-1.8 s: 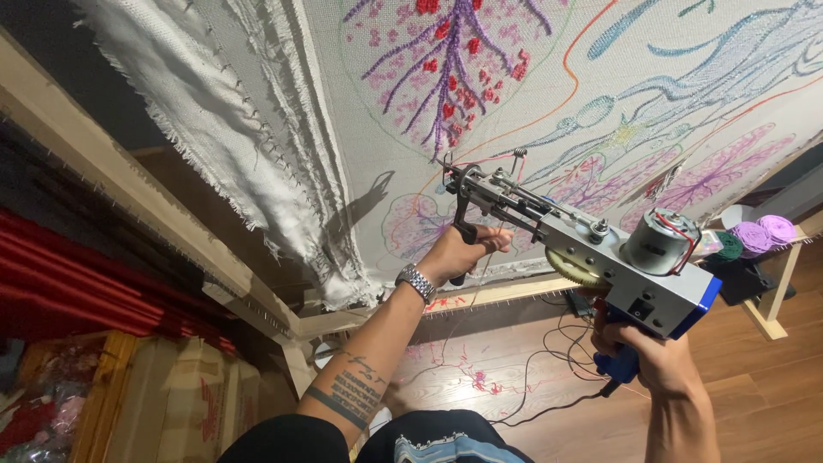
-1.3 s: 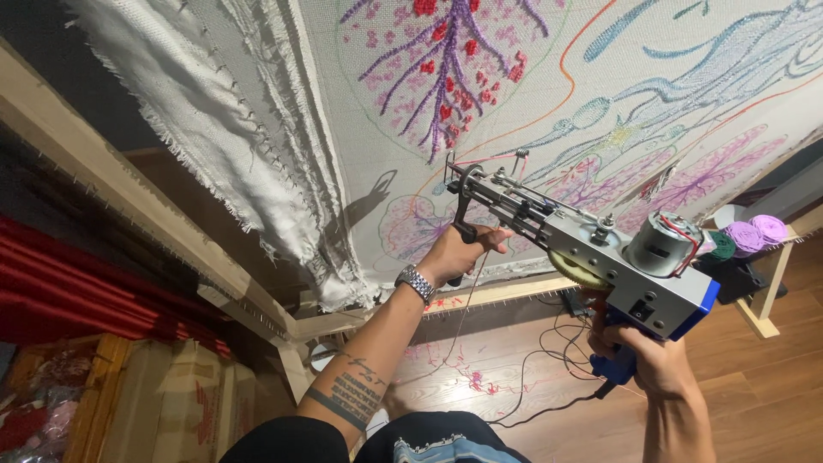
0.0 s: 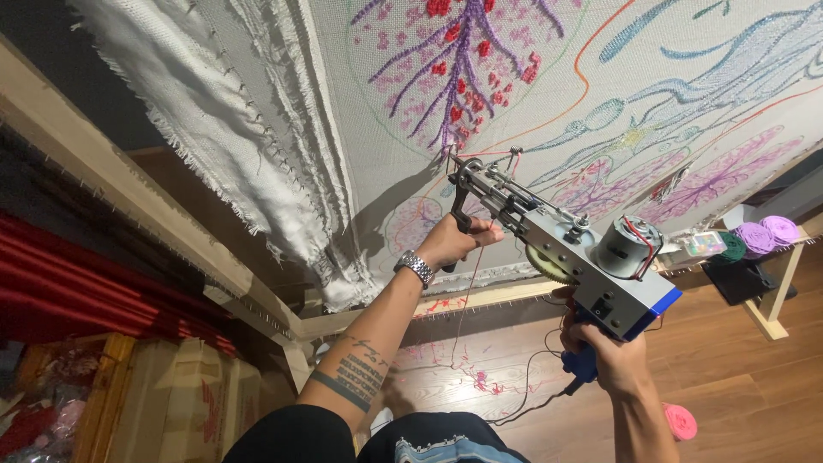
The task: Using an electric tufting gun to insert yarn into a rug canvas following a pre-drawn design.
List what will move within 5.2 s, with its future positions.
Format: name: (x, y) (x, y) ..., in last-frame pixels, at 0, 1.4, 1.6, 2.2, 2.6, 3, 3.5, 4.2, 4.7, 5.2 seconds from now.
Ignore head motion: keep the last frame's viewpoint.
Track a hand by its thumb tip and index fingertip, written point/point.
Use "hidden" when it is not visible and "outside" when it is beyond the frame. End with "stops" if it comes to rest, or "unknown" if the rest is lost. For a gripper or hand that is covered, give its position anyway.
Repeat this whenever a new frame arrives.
silver and blue tufting gun: (576, 257) (513, 216) (515, 217) (587, 246) (614, 251) (587, 249) (591, 255) (608, 275) (592, 259) (578, 252)
left hand: (501, 236)/(496, 238) (465, 193)/(466, 189) (463, 192)/(458, 185) (503, 214)/(505, 226) (515, 222)/(520, 226) (493, 238)/(498, 244) (507, 229)/(507, 233) (506, 235)/(515, 243) (508, 230)/(504, 242) (503, 223)/(497, 239)
right hand: (578, 332)/(576, 303) (506, 280)/(511, 254) (507, 278)/(514, 252) (594, 325)/(588, 286) (617, 335)/(621, 302) (595, 328)/(585, 291) (597, 335)/(589, 300) (614, 348)/(614, 315) (598, 339)/(590, 303) (585, 331)/(569, 294)

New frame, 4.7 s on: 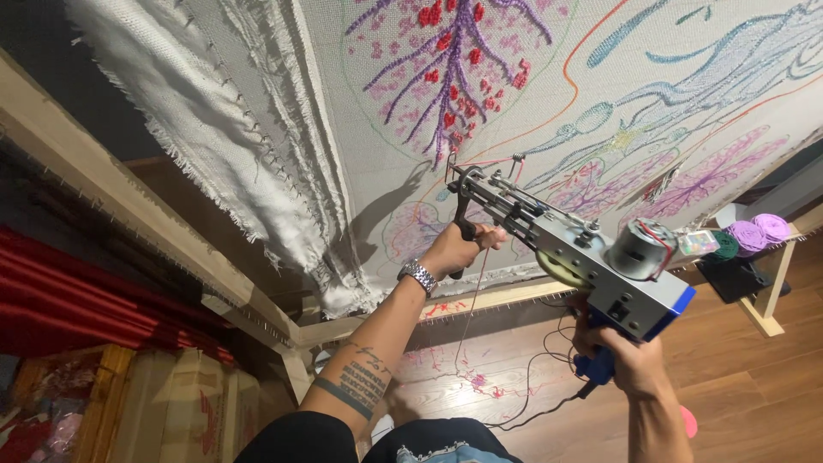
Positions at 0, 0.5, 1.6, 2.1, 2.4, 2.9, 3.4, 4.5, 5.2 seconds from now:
silver and blue tufting gun: (585, 262) (571, 255) (510, 219) (538, 226) (581, 247) (600, 258) (623, 263) (633, 270) (612, 273)
left hand: (502, 235)/(499, 246) (498, 227)/(492, 244) (462, 199)/(460, 197) (475, 210)/(468, 200) (494, 220)/(492, 233) (505, 227)/(508, 231) (460, 188)/(481, 180) (442, 164)/(439, 149) (428, 150)/(427, 157)
right hand: (593, 340)/(584, 306) (579, 333)/(563, 297) (511, 284)/(507, 267) (543, 299)/(538, 273) (591, 328)/(579, 294) (604, 340)/(601, 303) (616, 349)/(619, 310) (628, 356)/(627, 309) (621, 356)/(619, 319)

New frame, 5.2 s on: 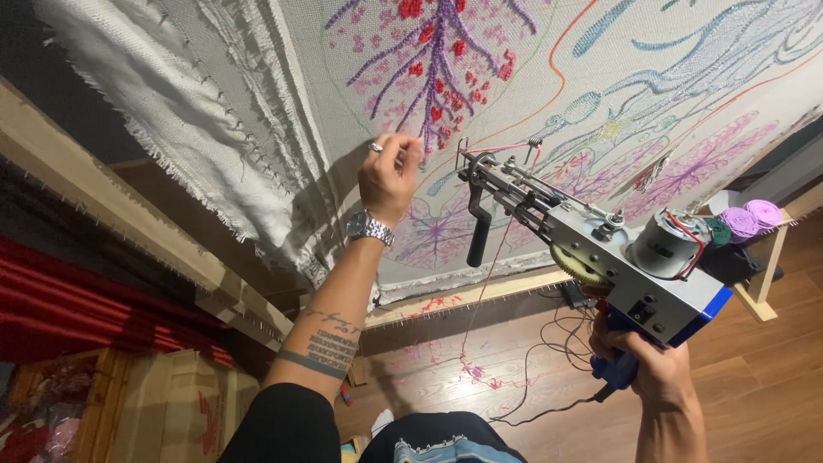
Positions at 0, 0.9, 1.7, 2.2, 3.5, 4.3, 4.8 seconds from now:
silver and blue tufting gun: (604, 257) (602, 249) (580, 235) (577, 236) (502, 206) (492, 194) (543, 196)
left hand: (418, 141)/(418, 148) (498, 240)/(507, 248) (493, 222)/(495, 216) (497, 219)/(490, 218) (443, 174)/(449, 178) (424, 181)/(434, 182) (478, 189)/(469, 171)
right hand: (615, 339)/(612, 303) (619, 333)/(606, 283) (595, 317)/(584, 271) (588, 317)/(573, 271) (519, 259)/(516, 245) (515, 252)/(516, 240) (552, 271)/(552, 234)

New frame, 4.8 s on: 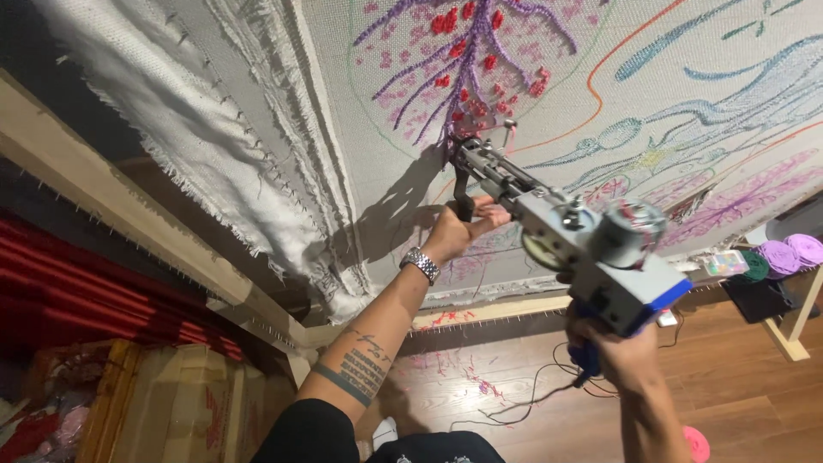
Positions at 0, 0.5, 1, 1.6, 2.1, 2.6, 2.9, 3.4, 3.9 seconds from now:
silver and blue tufting gun: (572, 239) (639, 283) (621, 281) (609, 269) (532, 238) (530, 230) (553, 233) (633, 276) (628, 282)
left hand: (501, 223)/(493, 201) (525, 242)/(534, 238) (520, 259)/(513, 259) (514, 252)/(512, 249) (485, 208)/(481, 207) (477, 201)/(473, 195) (492, 210)/(486, 194) (530, 235)/(524, 223) (534, 249)/(533, 249)
right hand: (577, 327)/(580, 285) (646, 383)/(656, 339) (633, 378)/(620, 318) (619, 368)/(601, 314) (540, 318)/(548, 305) (530, 305)/(527, 276) (551, 320)/(552, 281) (639, 377)/(639, 337) (647, 387)/(629, 323)

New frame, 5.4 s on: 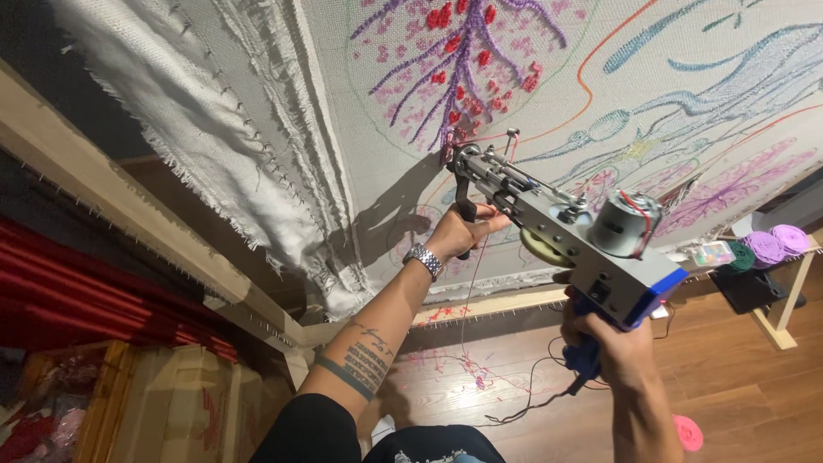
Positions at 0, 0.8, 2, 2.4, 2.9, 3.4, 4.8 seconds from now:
silver and blue tufting gun: (570, 239) (633, 275) (599, 254) (596, 249) (549, 226) (521, 226) (639, 265)
left hand: (505, 223)/(502, 221) (451, 167)/(450, 157) (511, 237)/(517, 233) (511, 231)/(515, 230) (495, 211)/(489, 207) (479, 198)/(476, 195) (532, 238)/(539, 239)
right hand: (581, 326)/(575, 288) (647, 366)/(640, 327) (616, 345)/(598, 291) (610, 338)/(595, 287) (547, 303)/(548, 288) (525, 275)/(523, 274) (657, 361)/(648, 326)

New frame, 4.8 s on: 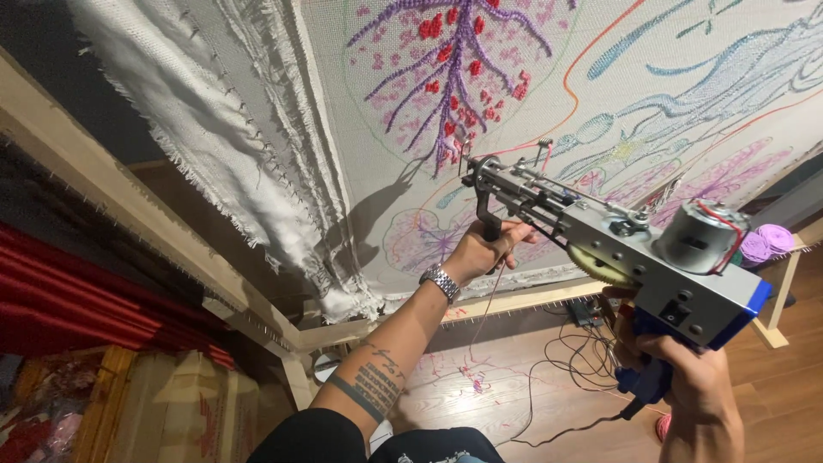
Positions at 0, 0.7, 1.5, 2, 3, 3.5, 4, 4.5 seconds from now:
silver and blue tufting gun: (628, 255) (662, 265) (652, 268) (639, 267) (628, 280) (627, 279) (590, 272) (560, 264)
left hand: (525, 231)/(531, 233) (447, 163)/(439, 155) (450, 183)/(445, 182) (446, 168)/(441, 124) (525, 257)/(527, 262) (520, 261)/(521, 262) (495, 247)/(498, 251) (489, 229)/(490, 234)
right hand: (647, 346)/(638, 313) (672, 364)/(654, 311) (665, 364)/(655, 318) (658, 366)/(648, 325) (656, 374)/(649, 334) (657, 371)/(648, 338) (605, 347)/(606, 325) (567, 336)/(572, 335)

